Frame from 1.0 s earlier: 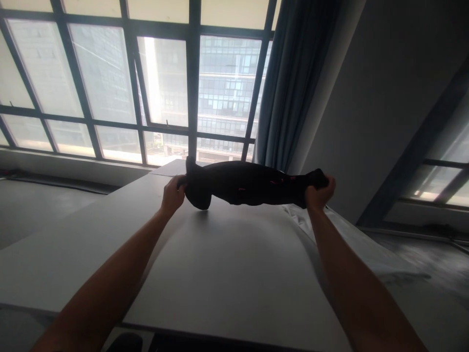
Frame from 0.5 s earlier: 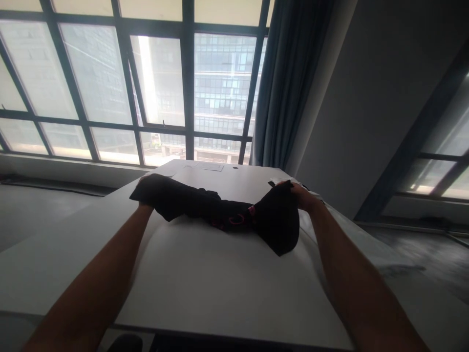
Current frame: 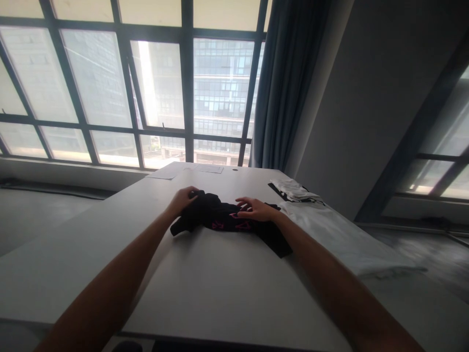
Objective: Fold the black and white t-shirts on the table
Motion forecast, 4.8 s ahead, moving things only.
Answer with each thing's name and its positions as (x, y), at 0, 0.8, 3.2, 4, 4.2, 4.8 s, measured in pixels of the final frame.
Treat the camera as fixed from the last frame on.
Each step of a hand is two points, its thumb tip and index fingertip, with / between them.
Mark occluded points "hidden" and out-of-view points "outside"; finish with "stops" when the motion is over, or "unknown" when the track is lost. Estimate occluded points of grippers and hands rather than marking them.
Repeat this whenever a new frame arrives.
black t-shirt with pink lettering: (226, 217) (232, 210) (241, 204) (230, 205) (234, 204) (235, 202)
left hand: (200, 197)/(201, 195) (190, 207)/(195, 200) (221, 218)/(223, 215) (219, 230)/(211, 220) (226, 227)/(225, 219) (198, 206)/(195, 202)
right hand: (241, 217)/(235, 203) (248, 194)/(247, 196) (260, 218)/(259, 214) unknown

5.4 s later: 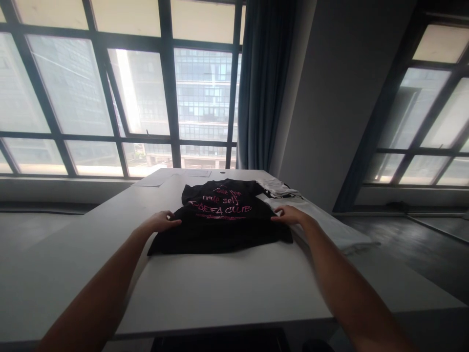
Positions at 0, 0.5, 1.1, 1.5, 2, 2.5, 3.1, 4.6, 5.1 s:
black t-shirt with pink lettering: (221, 217) (217, 219) (220, 223) (223, 224) (221, 220) (224, 226) (223, 228) (220, 224) (227, 224)
left hand: (180, 220)/(173, 218) (162, 231)/(165, 226) (165, 241)/(168, 230) (183, 261)/(190, 248) (191, 232)/(188, 230) (183, 227)/(179, 228) (183, 210)/(177, 211) (174, 183)/(167, 186) (222, 176)/(222, 170)
right hand: (271, 218)/(274, 214) (272, 228)/(267, 224) (270, 227)/(272, 223) (268, 230)/(269, 225) (264, 247)/(259, 239) (269, 218)/(274, 218) (269, 221)/(269, 221) (256, 222)/(255, 218) (257, 222)/(255, 218)

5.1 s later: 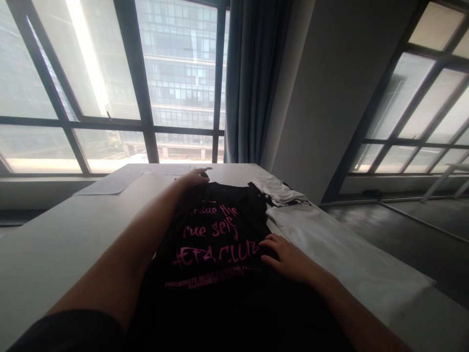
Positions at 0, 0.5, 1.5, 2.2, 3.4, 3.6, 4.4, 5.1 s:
left hand: (208, 179)/(207, 171) (199, 212)/(194, 202) (191, 197)/(186, 194) (174, 191)/(172, 195) (187, 223)/(189, 216) stops

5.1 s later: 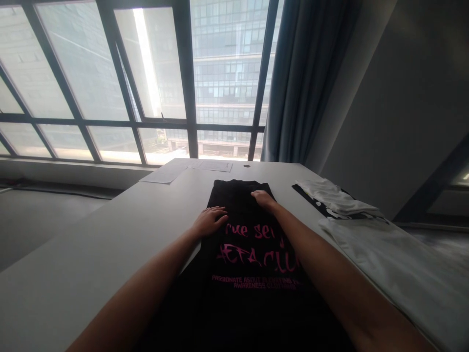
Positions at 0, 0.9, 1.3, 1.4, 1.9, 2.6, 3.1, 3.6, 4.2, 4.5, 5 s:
black t-shirt with pink lettering: (253, 257) (250, 255) (247, 257) (249, 256) (252, 255) (244, 235) (243, 233) (249, 241) (262, 262) (268, 271) (259, 253)
left hand: (228, 217)/(228, 214) (227, 216)/(227, 214) (228, 218)/(230, 213) (228, 219)/(232, 212) (227, 217)/(229, 213) (214, 202)/(217, 204) (219, 219)/(218, 213) (206, 266)/(200, 238) (203, 266)/(206, 235) (233, 287)/(237, 262) (207, 317)/(213, 294)
right hand: (253, 190)/(252, 196) (246, 194)/(247, 195) (252, 190)/(252, 190) (255, 187)/(255, 187) (234, 208)/(241, 198) unknown

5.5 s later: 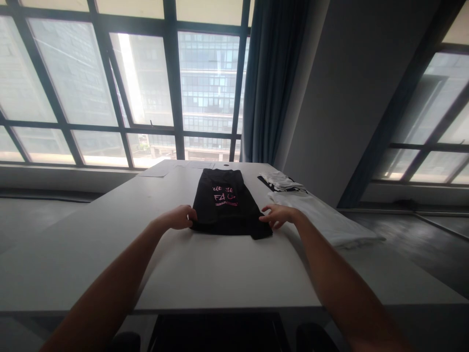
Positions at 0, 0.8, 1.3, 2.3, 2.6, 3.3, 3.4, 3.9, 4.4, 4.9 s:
left hand: (190, 224)/(196, 222) (184, 242)/(193, 231) (211, 232)/(212, 228) (180, 231)/(194, 221) (191, 223)/(199, 221) (194, 196)/(191, 198) (194, 204)/(189, 201) (192, 212)/(194, 210) (222, 224)/(222, 214) (203, 211)/(196, 204)
right hand: (258, 218)/(261, 211) (261, 219)/(255, 218) (241, 217)/(246, 217) (270, 221)/(256, 213) (263, 226)/(250, 219) (253, 195)/(255, 196) (251, 204)/(254, 201) (257, 208)/(254, 203) (228, 218)/(228, 209) (245, 208)/(250, 202)

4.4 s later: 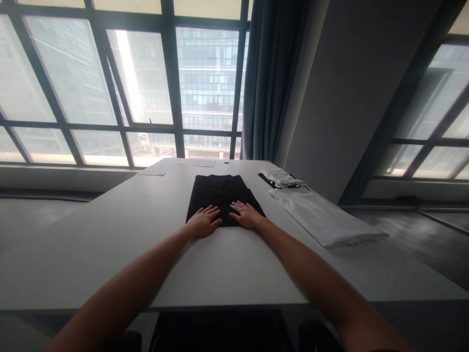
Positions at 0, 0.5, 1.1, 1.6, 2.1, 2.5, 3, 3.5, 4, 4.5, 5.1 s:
black t-shirt with pink lettering: (223, 200) (223, 201) (224, 203) (224, 209) (224, 210) (225, 208) (226, 210) (225, 209) (225, 195) (225, 210) (224, 204)
left hand: (222, 221)/(222, 212) (203, 209)/(197, 202) (193, 212)/(197, 209) (220, 215)/(220, 206) (201, 206)/(194, 199) (212, 213)/(211, 204) (185, 225)/(196, 214) (194, 223)/(204, 217) (189, 184)/(189, 184) (195, 203)/(188, 195) (193, 203)/(197, 200)
right hand: (229, 215)/(228, 207) (245, 205)/(251, 200) (256, 207)/(253, 200) (230, 211)/(230, 200) (246, 204)/(252, 198) (240, 207)/(243, 199) (259, 216)/(255, 204) (259, 217)/(252, 212) (265, 180)/(264, 185) (252, 197)/(256, 196) (255, 200)/(254, 195)

